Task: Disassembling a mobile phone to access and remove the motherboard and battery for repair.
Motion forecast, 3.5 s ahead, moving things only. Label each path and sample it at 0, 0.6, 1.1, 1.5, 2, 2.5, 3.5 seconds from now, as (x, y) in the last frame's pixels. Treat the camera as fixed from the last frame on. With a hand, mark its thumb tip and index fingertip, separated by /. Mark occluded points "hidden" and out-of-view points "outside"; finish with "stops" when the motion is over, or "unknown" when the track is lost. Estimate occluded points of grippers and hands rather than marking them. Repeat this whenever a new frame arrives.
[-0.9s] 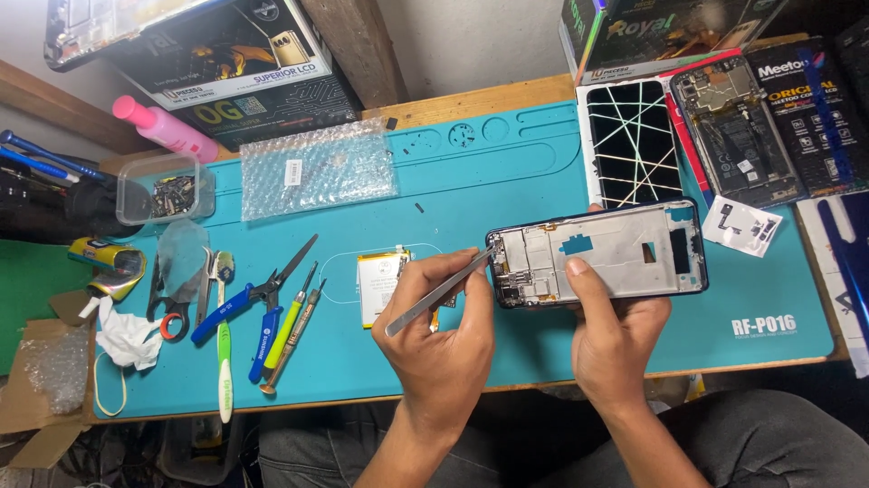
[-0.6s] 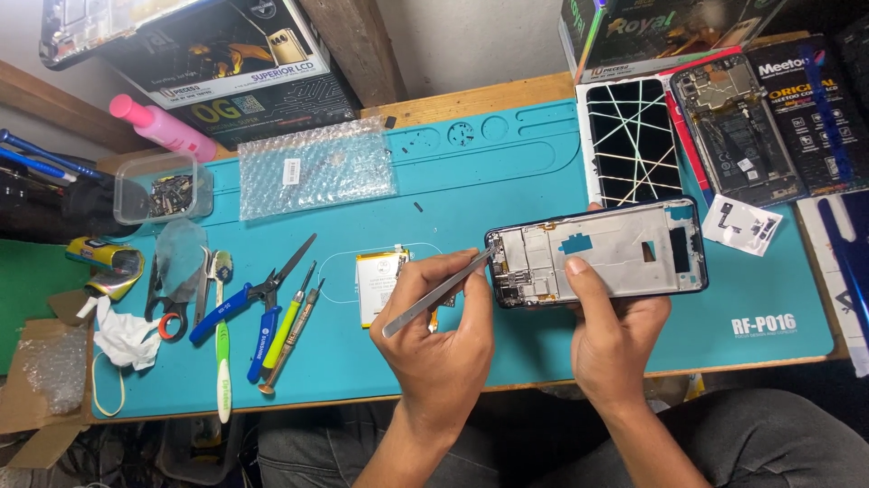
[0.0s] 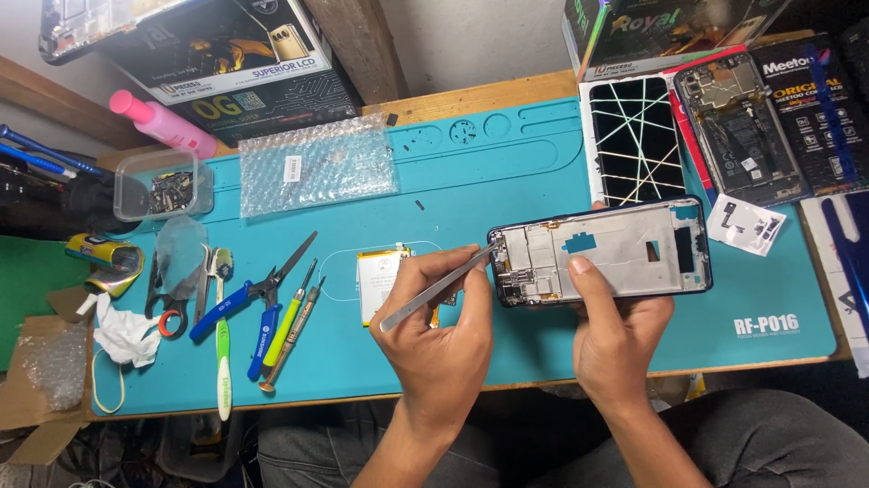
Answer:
metal tweezers: (433, 290) (428, 287) (423, 281) (414, 266) (407, 265) (398, 262) (413, 275)
left hand: (470, 261)/(473, 255) (469, 263)/(474, 257) (469, 257)/(473, 259) (464, 253)/(455, 255) (455, 252)/(446, 256) (445, 241)/(449, 245) (474, 250)/(459, 247)

